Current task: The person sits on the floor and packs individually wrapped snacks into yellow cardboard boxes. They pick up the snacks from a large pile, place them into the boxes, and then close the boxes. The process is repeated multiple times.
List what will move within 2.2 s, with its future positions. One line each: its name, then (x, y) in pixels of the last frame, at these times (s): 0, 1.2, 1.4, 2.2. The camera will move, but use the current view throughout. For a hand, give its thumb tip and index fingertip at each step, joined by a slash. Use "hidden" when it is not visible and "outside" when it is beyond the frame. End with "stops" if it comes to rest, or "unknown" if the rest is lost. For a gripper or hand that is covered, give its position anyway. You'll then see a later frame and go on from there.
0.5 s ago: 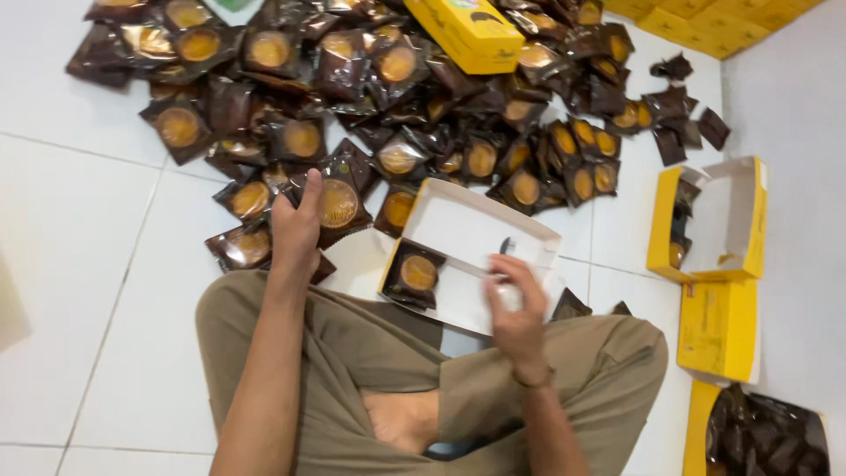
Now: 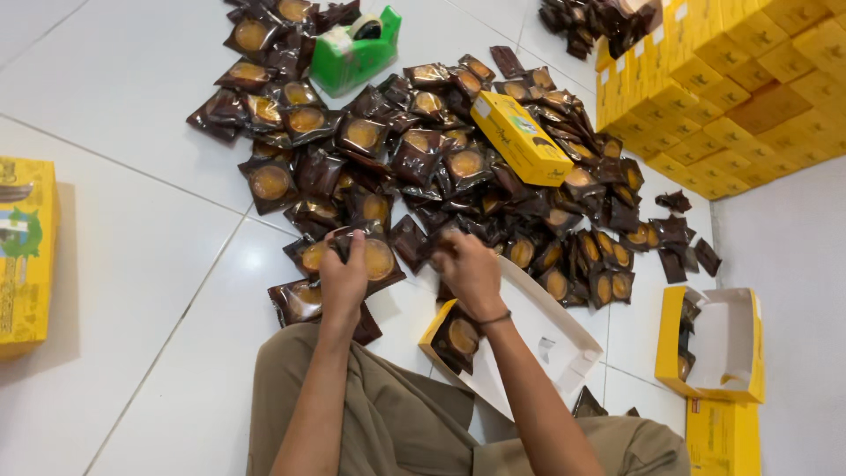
round cake in dark wrapper: (373, 259) (454, 333) stops
round cake in dark wrapper: (312, 257) (312, 257) (312, 257) (332, 242)
left hand: (360, 244)/(356, 244) (462, 344)/(443, 316) (405, 257)/(395, 252) (310, 228)/(314, 210)
right hand: (436, 263)/(441, 252) (482, 352)/(515, 358) (418, 356)/(425, 327) (354, 280)/(355, 256)

